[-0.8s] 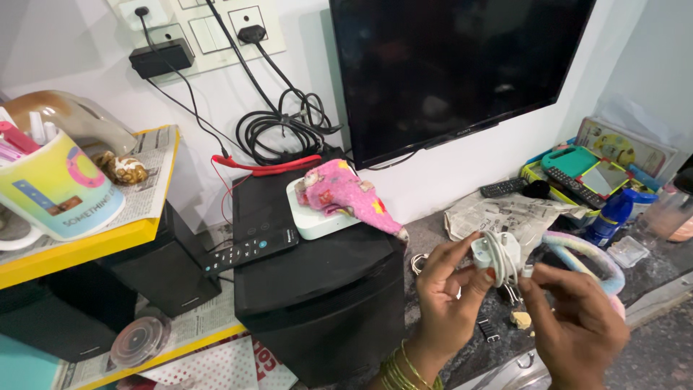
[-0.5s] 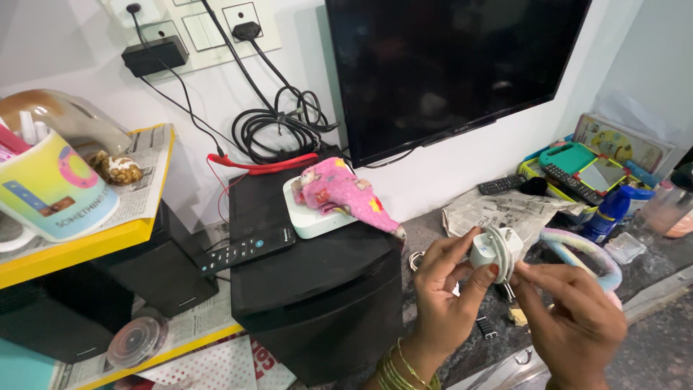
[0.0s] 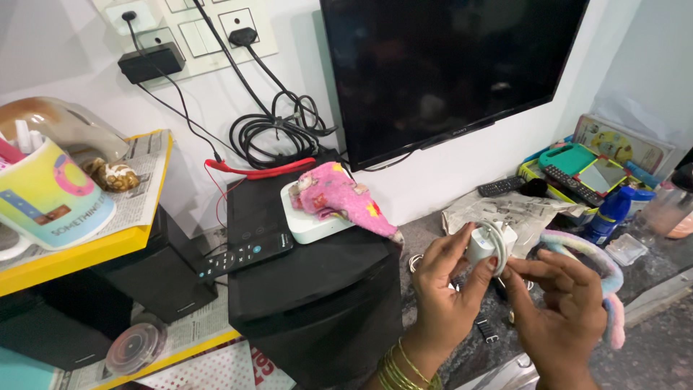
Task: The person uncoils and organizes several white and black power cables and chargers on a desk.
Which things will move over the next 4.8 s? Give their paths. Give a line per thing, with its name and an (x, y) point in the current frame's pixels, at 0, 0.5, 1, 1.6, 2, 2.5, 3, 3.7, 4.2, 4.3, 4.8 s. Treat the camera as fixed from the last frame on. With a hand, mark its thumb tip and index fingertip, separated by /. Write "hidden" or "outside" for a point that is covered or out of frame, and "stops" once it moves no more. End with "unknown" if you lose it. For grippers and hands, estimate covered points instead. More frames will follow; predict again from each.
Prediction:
white charger with coiled cable: (489, 246) (487, 237) (486, 240) (486, 239) (485, 238) (485, 249) (483, 255) (438, 272) (417, 292) (420, 290) (424, 287)
left hand: (492, 261)/(476, 223) (479, 248)/(475, 218) (484, 246)/(476, 226) (491, 252)/(477, 228) (497, 253)/(468, 224) (488, 255)/(466, 230) (483, 256)/(472, 241) (420, 271)/(432, 268) (411, 290)/(417, 292) (414, 289)/(422, 288) (434, 286)/(413, 276)
right hand: (507, 274)/(547, 253) (494, 270)/(526, 241) (504, 258)/(510, 226) (499, 259)/(505, 232) (505, 257)/(515, 243) (508, 260)/(516, 249) (504, 252)/(508, 243) (450, 282)/(450, 264) (427, 294)/(429, 283) (428, 295)/(428, 284) (467, 263)/(481, 250)

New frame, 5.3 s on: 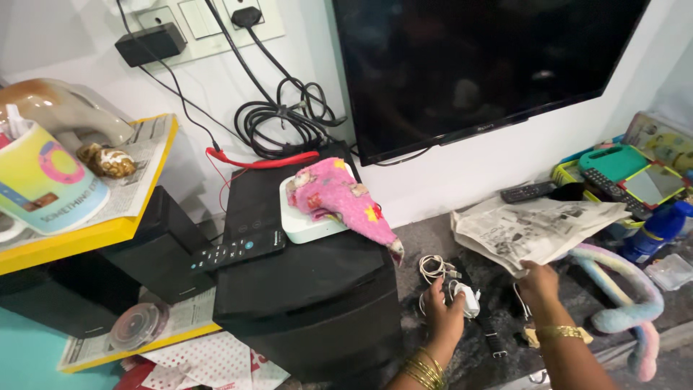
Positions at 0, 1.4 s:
folded newspaper sheet: (527, 229) (512, 265)
left hand: (461, 294)/(442, 277) (446, 257)/(425, 231)
right hand: (521, 254)/(520, 251) (570, 256)/(579, 220)

